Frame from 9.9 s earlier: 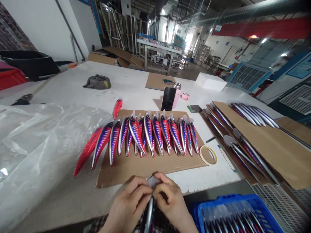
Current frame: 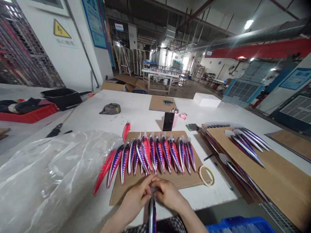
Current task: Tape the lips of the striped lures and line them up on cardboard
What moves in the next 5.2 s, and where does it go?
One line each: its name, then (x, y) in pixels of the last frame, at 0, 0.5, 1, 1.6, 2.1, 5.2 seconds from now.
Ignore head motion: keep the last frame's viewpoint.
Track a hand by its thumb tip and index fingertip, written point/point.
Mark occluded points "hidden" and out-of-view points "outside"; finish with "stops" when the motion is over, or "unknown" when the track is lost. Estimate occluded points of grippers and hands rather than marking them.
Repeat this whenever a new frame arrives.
red and purple striped lure: (152, 212) (152, 211) (152, 212) (153, 210) (153, 210) (189, 152)
roll of masking tape: (206, 175) (206, 175) (206, 175) (206, 175) (206, 175) (179, 192)
left hand: (146, 197)/(155, 177) (148, 192)/(149, 196) (148, 193)/(149, 195) (147, 191)/(150, 192) (149, 191)/(152, 195) (168, 198)/(169, 184)
right hand: (157, 195)/(148, 193) (157, 194)/(152, 198) (157, 193)/(153, 197) (158, 192)/(152, 195) (158, 192)/(152, 186) (186, 202)/(182, 198)

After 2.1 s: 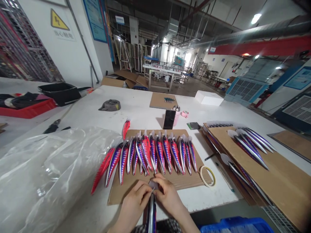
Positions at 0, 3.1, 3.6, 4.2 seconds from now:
red and purple striped lure: (152, 211) (190, 152) stops
roll of masking tape: (207, 176) (179, 192) (172, 203) (182, 199)
left hand: (149, 191)/(151, 195) (168, 199)/(169, 184) (170, 197)/(168, 203) (163, 201)/(165, 199)
right hand: (158, 192)/(151, 186) (186, 204)/(183, 200) (172, 218)/(168, 206) (178, 205)/(172, 207)

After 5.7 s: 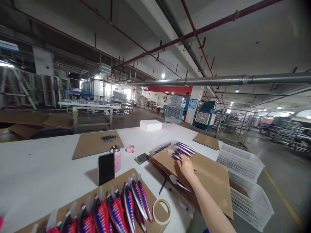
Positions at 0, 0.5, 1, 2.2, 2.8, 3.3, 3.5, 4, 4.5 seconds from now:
red and purple striped lure: (181, 159) (162, 191) outside outside outside outside outside outside outside
right hand: (178, 161)/(178, 157) (167, 197)/(167, 187) outside outside outside outside outside outside outside

